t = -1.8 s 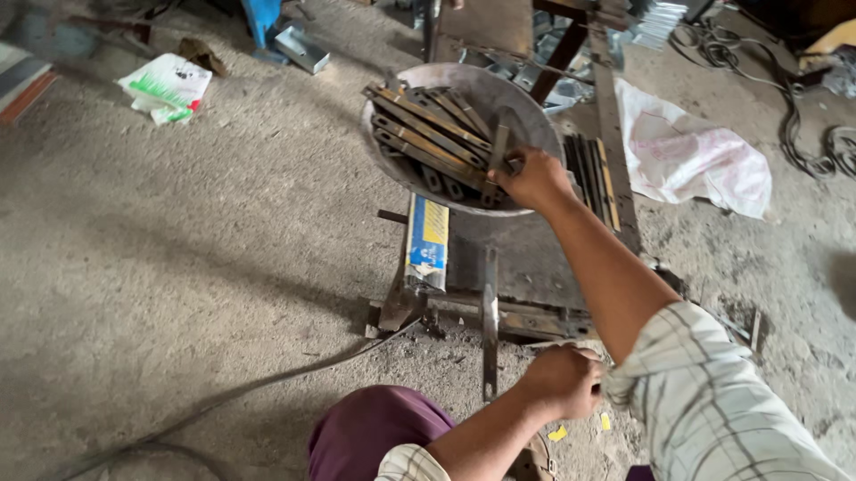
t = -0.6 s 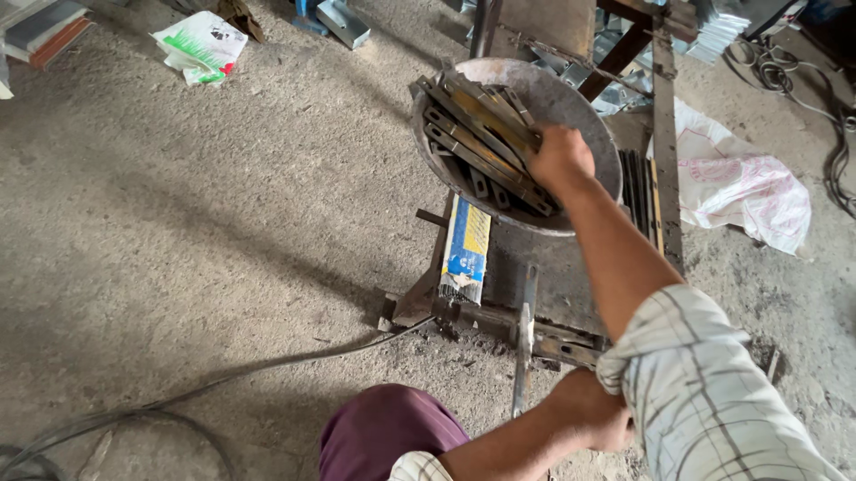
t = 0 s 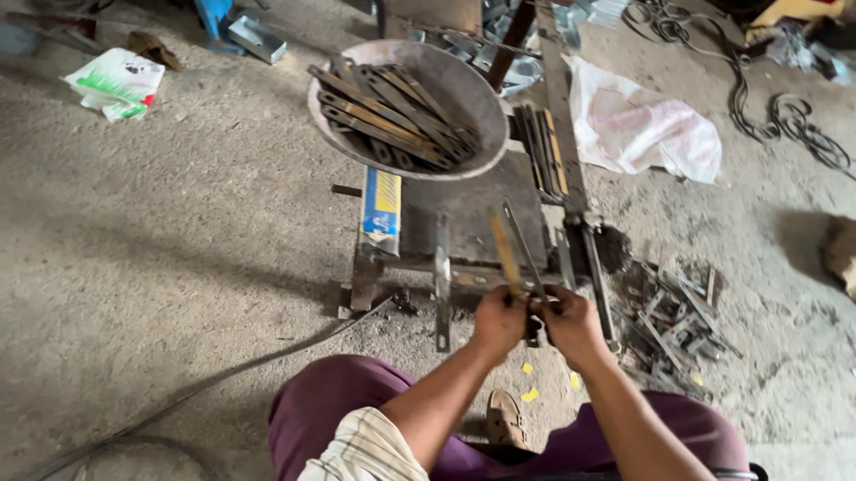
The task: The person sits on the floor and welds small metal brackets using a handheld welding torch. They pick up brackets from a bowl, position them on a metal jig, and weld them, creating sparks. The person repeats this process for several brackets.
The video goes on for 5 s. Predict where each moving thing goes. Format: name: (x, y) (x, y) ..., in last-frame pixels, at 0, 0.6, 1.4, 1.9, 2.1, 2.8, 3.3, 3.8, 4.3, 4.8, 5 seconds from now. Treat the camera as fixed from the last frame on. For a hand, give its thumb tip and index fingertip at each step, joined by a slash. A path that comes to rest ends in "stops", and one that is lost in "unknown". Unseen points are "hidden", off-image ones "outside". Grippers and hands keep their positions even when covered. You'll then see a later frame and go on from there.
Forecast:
yellowish slotted metal strip: (507, 257) (442, 266) (432, 262) (426, 265) (427, 268) (426, 261) (425, 259) (427, 257) (430, 261) (430, 270) (430, 270)
gray slotted metal strip: (524, 251) (645, 277) (614, 273) (604, 280) (610, 272) (596, 281) (592, 279) (593, 280) (590, 283) (583, 275) (585, 277)
left hand: (522, 295)/(523, 295) (437, 293)/(421, 269) (423, 290)/(408, 265) (426, 289)/(405, 268) (416, 266)/(394, 266) (424, 283)/(409, 256) (423, 285)/(407, 257) (423, 282)/(407, 257) (430, 281)/(411, 257) (398, 268)/(376, 250) (392, 269)/(372, 254)
right hand: (536, 304)/(534, 295) (600, 310)/(601, 291) (575, 308)/(579, 291) (570, 309)/(568, 291) (582, 305)/(575, 291) (577, 305)/(571, 291) (571, 306)/(571, 289) (567, 305)/(567, 289) (553, 305)/(561, 292) (532, 299)/(543, 283) (532, 304)/(544, 285)

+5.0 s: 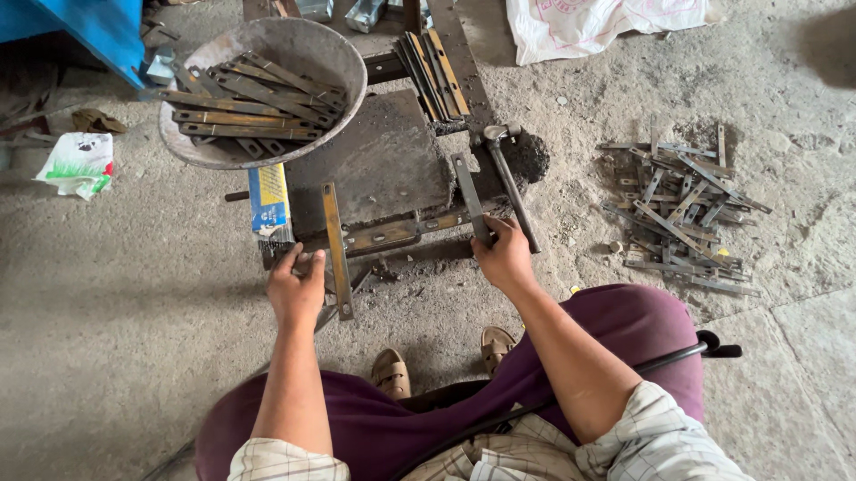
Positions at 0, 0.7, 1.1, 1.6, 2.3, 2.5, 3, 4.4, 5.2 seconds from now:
long brownish metal bar with holes: (449, 72) (449, 72) (449, 72) (449, 72) (449, 72) (449, 72) (442, 66) (485, 62) (401, 221)
left hand: (321, 255)/(302, 246) (320, 256)/(302, 248) (302, 259)/(286, 251) (360, 186)/(346, 172) (455, 120)/(444, 114) (451, 115)/(439, 114) (452, 122)/(442, 115) (456, 143)/(455, 120) (404, 234)/(418, 212)
right hand: (475, 240)/(485, 216) (476, 242)/(487, 218) (486, 223)/(499, 207) (491, 210)/(493, 197) (493, 217)/(492, 211) (493, 219)/(493, 214) (497, 219)/(495, 211) (512, 203)/(504, 196) (543, 198)/(529, 191)

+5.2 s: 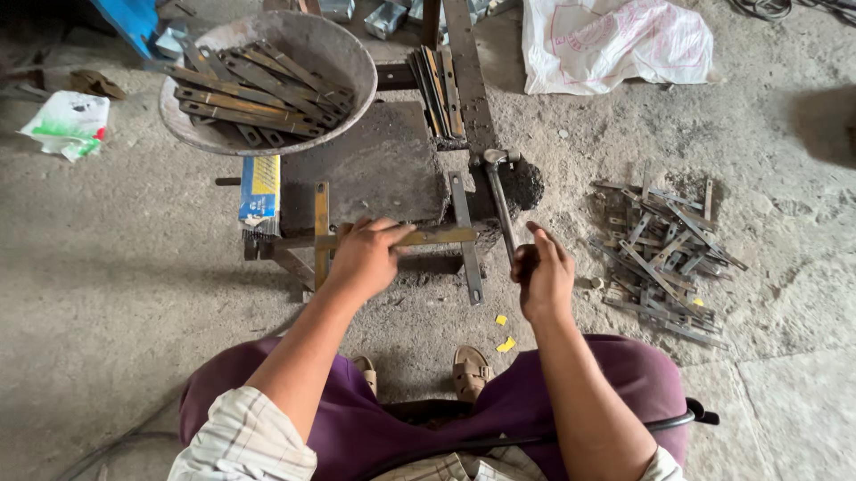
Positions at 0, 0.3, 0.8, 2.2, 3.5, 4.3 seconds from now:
long brownish metal bar with holes: (397, 238) (395, 234) (394, 234) (381, 240) (378, 241) (396, 238)
black welding torch with cable: (701, 414) (701, 414) (701, 414) hidden (701, 413) (707, 281)
left hand: (397, 248)/(415, 228) (397, 243)/(408, 227) (397, 245)/(409, 229) (335, 232)/(356, 204) (401, 274)/(406, 229) (412, 276)/(409, 224)
right hand: (542, 234)/(528, 224) (534, 238)/(527, 228) (533, 235)/(526, 225) (459, 243)/(440, 212) (693, 384)/(694, 439) (724, 277)/(691, 265)

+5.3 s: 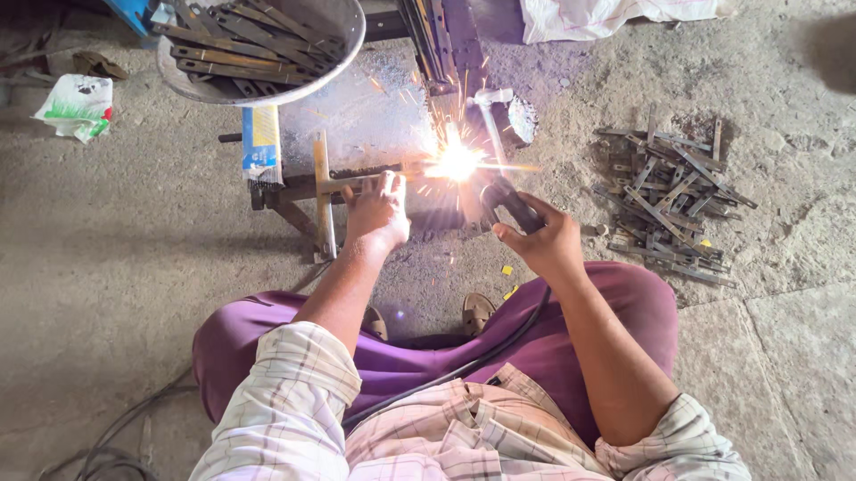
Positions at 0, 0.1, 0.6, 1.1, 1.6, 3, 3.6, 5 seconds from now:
long brownish metal bar with holes: (392, 178) (392, 179) (391, 178) (390, 177) (389, 177) (421, 190) stops
black welding torch with cable: (512, 204) (511, 204) (512, 205) (510, 205) (507, 207) (322, 260) (327, 256) (334, 250)
left hand: (404, 220)/(397, 175) (405, 222)/(398, 177) (408, 221)/(397, 173) (406, 222)/(396, 175) (405, 221)/(397, 175) (426, 235)/(422, 193) (421, 236)/(413, 193) (398, 235)/(403, 217)
right hand: (497, 231)/(522, 195) (496, 230)/(521, 193) (498, 229)/(519, 194) (495, 234)/(520, 195) (491, 239)/(515, 197) (328, 296)/(320, 288) (322, 277)/(318, 269) (332, 272)/(328, 265)

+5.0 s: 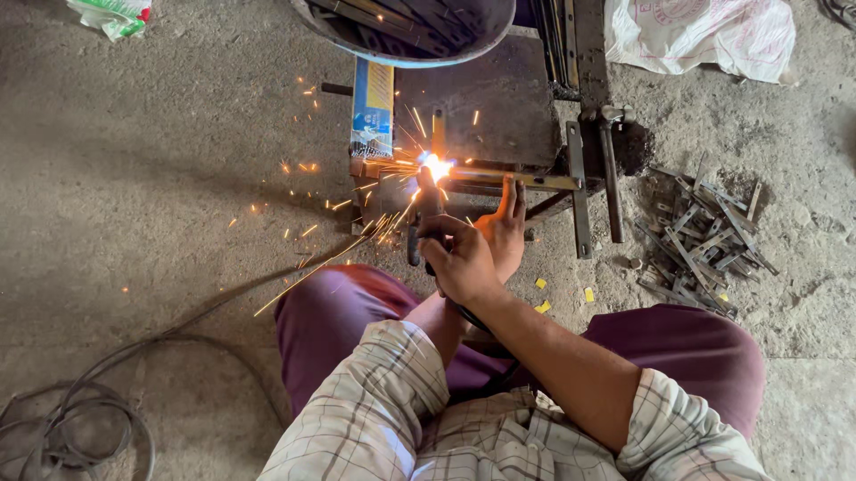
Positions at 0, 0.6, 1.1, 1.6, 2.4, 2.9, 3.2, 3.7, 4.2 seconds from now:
yellowish slotted metal strip: (437, 167) (437, 167) (437, 167) (438, 162) (486, 161) (517, 161) (522, 161) (523, 169) (529, 171)
gray slotted metal strip: (579, 188) (579, 188) (579, 188) (578, 182) (543, 101) (514, 33) (518, 32) (541, 32) (555, 36)
long brownish metal bar with holes: (508, 178) (505, 178) (491, 173) (496, 169) (528, 100) (492, 89) (496, 85) (509, 80) (517, 86)
black welding torch with cable: (429, 220) (429, 221) (540, 177) (674, 210) (624, 176) (561, 187) stops
left hand: (474, 218)/(483, 201) (470, 216)/(475, 207) (487, 221)/(494, 193) (512, 173)/(509, 164) (534, 116)/(532, 111) (500, 110)/(505, 100) (507, 110)/(503, 96) (520, 111)/(516, 96) (524, 110)/(523, 102)
right hand: (423, 244)/(418, 235) (424, 242)/(420, 235) (557, 215)/(553, 170) (730, 211)/(666, 211) (611, 203)/(628, 185) (541, 221)/(570, 187) (537, 220)/(567, 181) (541, 219)/(572, 184) (540, 220)/(565, 187)

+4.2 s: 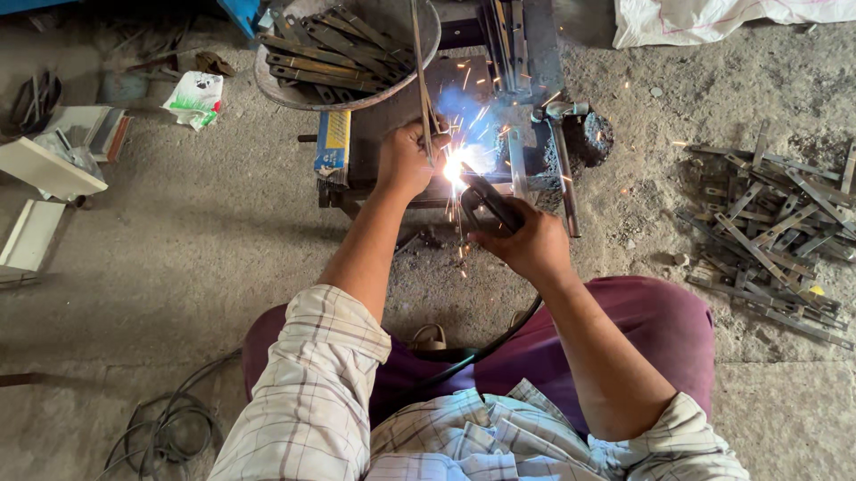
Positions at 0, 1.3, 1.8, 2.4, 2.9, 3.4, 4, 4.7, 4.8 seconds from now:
yellowish slotted metal strip: (457, 194) (300, 159) (363, 100) (403, 84) (416, 80) (422, 79) (423, 79) (306, 138) (301, 161)
gray slotted metal strip: (421, 77) (479, 116) (456, 189) (457, 207) (458, 212) (458, 212) (457, 217) (450, 187) (457, 198)
long brownish metal bar with holes: (435, 120) (426, 136) (407, 142) (425, 122) (431, 117) (433, 116) (433, 118) (381, 166) (381, 182)
black welding torch with cable: (491, 202) (543, 189) (524, 198) (495, 208) (494, 209) (495, 209) (491, 213) (630, 208) (682, 213)
left hand: (447, 139)/(446, 132) (411, 154)/(423, 132) (429, 164)/(421, 165) (450, 155)/(445, 154) (452, 154)/(448, 150) (457, 151)/(452, 150) (456, 154)/(451, 153) (399, 173)/(410, 171) (400, 190)/(417, 180)
right hand: (470, 239)/(502, 201) (557, 184)/(548, 187) (520, 216)/(537, 201) (476, 233)/(506, 207) (475, 233)/(504, 209) (478, 233)/(504, 211) (477, 232)/(502, 211) (691, 192)/(616, 201) (731, 217)/(664, 207)

